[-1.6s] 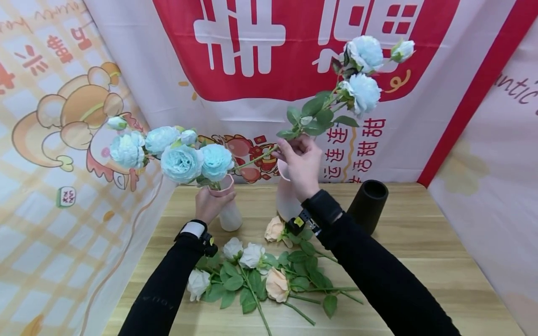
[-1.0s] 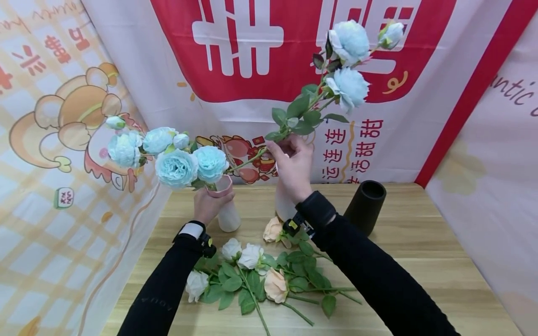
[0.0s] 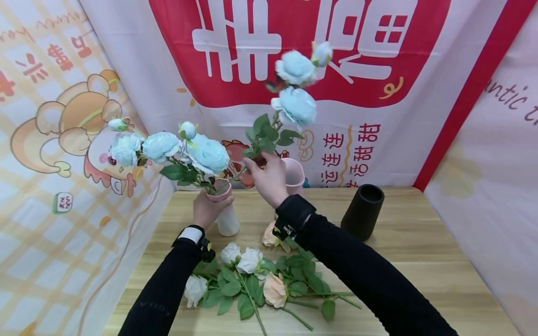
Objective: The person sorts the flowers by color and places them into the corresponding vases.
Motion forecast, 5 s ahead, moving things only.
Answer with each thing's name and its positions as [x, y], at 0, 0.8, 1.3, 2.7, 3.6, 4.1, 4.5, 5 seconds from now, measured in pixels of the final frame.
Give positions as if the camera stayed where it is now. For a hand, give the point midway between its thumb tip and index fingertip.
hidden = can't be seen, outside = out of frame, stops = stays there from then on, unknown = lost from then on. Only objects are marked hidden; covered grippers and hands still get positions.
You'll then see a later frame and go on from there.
light blue flower sprig: [280, 117] [259, 141] [243, 137] [258, 150] stops
left hand: [221, 192] [223, 192] [224, 199] [223, 199] [220, 190] [223, 202] [245, 210] [276, 193]
right hand: [241, 158] [225, 174] [214, 180] [241, 217] [320, 233] [333, 235] [310, 264] [271, 315]

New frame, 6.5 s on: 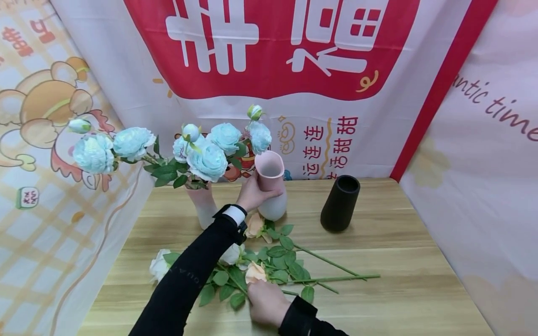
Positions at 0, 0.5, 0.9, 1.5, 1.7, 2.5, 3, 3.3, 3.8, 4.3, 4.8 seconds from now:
white rose: [230, 274] [228, 270] [244, 261] [265, 264] [271, 246] [340, 199] [347, 159] [338, 147] [349, 130] [354, 124] [307, 115]
peach rose: [256, 273] [266, 273] [271, 275] stops
right hand: [252, 303] [276, 301] [293, 285] [305, 265] [304, 256] [310, 227] [307, 196] [305, 184] [305, 160] [300, 144] [283, 147]

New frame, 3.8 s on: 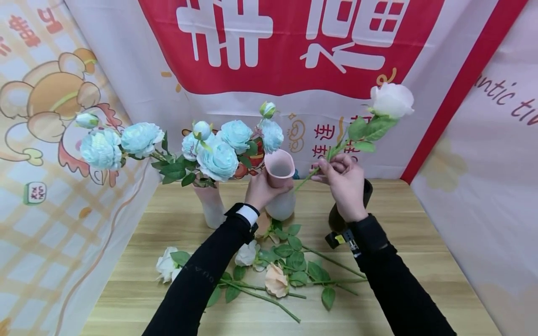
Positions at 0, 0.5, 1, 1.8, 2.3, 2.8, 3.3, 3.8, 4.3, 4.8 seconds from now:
white rose: [366, 131] [371, 124] [320, 113] [281, 130] [278, 160] stops
right hand: [319, 161] [314, 144] [295, 147] [282, 161] [299, 183] [302, 208] [283, 245] [273, 256] [271, 265] [277, 260]

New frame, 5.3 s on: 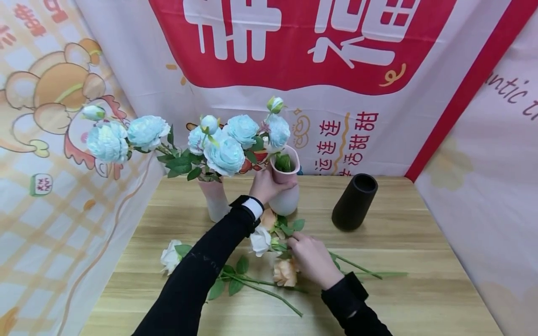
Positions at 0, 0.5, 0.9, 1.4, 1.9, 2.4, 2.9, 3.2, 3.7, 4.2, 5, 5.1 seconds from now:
white rose: [272, 245] [283, 240] [313, 214] [358, 175] [395, 143] [410, 134] [412, 133] [387, 135] [363, 132] [321, 134] [298, 144] [294, 147]
right hand: [288, 247] [296, 240] [320, 217] [349, 188] [372, 161] [384, 143] [390, 135] [365, 134] [342, 137] [309, 146] [289, 158] [285, 159]

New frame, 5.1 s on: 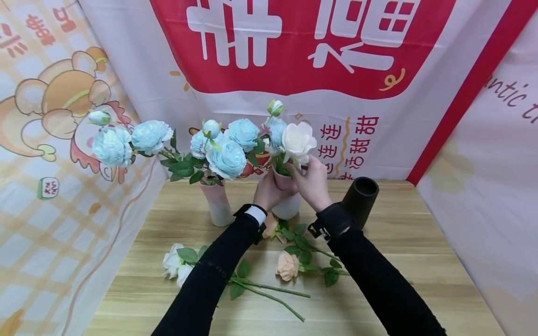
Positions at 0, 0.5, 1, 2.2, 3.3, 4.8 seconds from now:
white rose: [183, 259] [183, 259] [183, 259] [186, 258] [193, 255] [243, 277]
white rose: [229, 282] [229, 282] [229, 282] [229, 282] [229, 282] [232, 302]
right hand: [286, 162] [308, 198] [277, 249] [257, 283] [256, 292] [303, 269]

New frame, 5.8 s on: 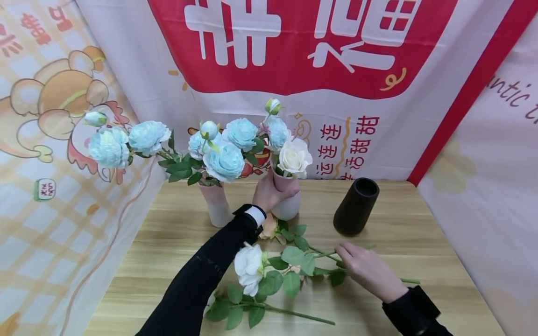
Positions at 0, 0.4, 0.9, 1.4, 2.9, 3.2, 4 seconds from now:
white rose: [272, 265] [294, 270] [312, 244] [380, 168] [444, 90] [441, 89] [409, 93]
right hand: [336, 250] [336, 245] [327, 246] [324, 225] [347, 149] [345, 143] [331, 145]

